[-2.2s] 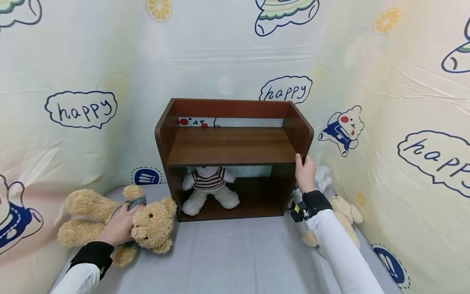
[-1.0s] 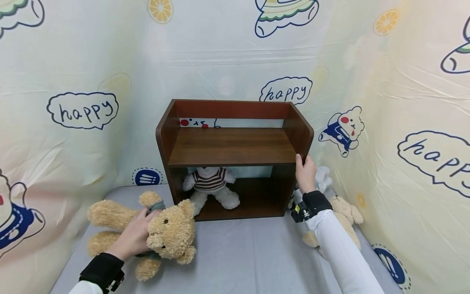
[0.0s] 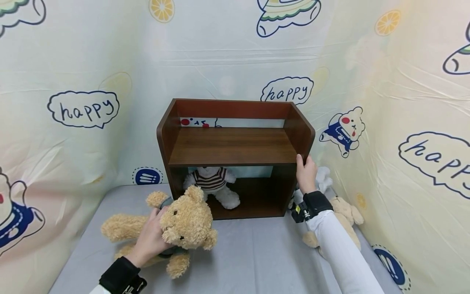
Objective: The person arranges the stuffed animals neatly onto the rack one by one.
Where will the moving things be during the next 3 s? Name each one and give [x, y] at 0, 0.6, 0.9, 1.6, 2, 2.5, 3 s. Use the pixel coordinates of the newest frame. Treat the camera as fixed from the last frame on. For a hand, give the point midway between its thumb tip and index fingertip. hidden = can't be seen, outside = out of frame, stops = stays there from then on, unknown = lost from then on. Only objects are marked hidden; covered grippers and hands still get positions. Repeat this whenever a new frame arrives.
tan teddy bear in blue shirt: [166, 232] [180, 227] [188, 224] [202, 219] [213, 215] [222, 212] [233, 209]
left hand: [173, 223] [182, 214] [190, 208] [203, 201] [210, 199] [220, 196] [229, 195]

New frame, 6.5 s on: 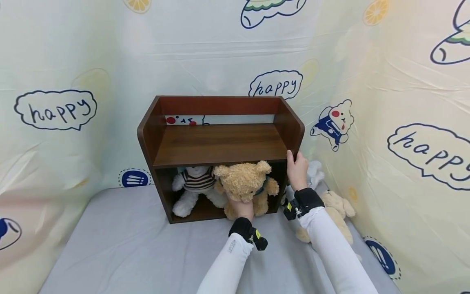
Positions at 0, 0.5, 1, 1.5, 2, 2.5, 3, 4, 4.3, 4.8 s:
tan teddy bear in blue shirt: [245, 189] [245, 187] [246, 182] stops
left hand: [225, 180] [228, 176] [235, 173] [232, 171] [227, 171] [229, 165] [230, 166] unknown

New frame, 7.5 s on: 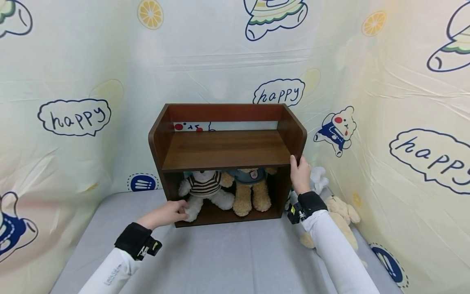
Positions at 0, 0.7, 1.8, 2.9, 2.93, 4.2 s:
left hand: [182, 215] [166, 213] [154, 198] [147, 168] [147, 168] [153, 159]

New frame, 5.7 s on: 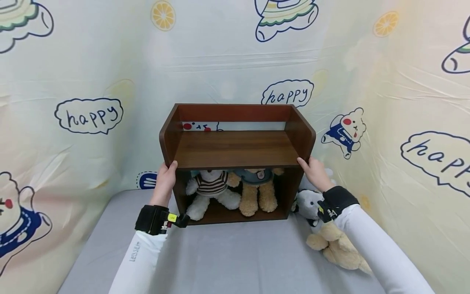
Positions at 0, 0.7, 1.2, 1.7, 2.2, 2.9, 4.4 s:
right hand: [295, 161] [296, 164] [305, 173] [321, 182] [334, 193] [347, 205] [343, 214]

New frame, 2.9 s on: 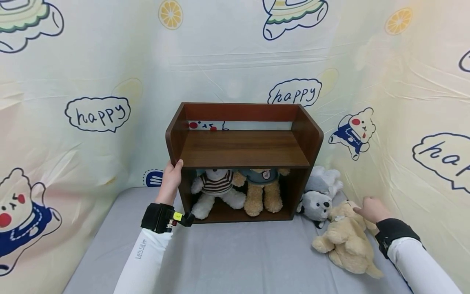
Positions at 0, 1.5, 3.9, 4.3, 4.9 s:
right hand: [355, 207] [350, 216] unknown

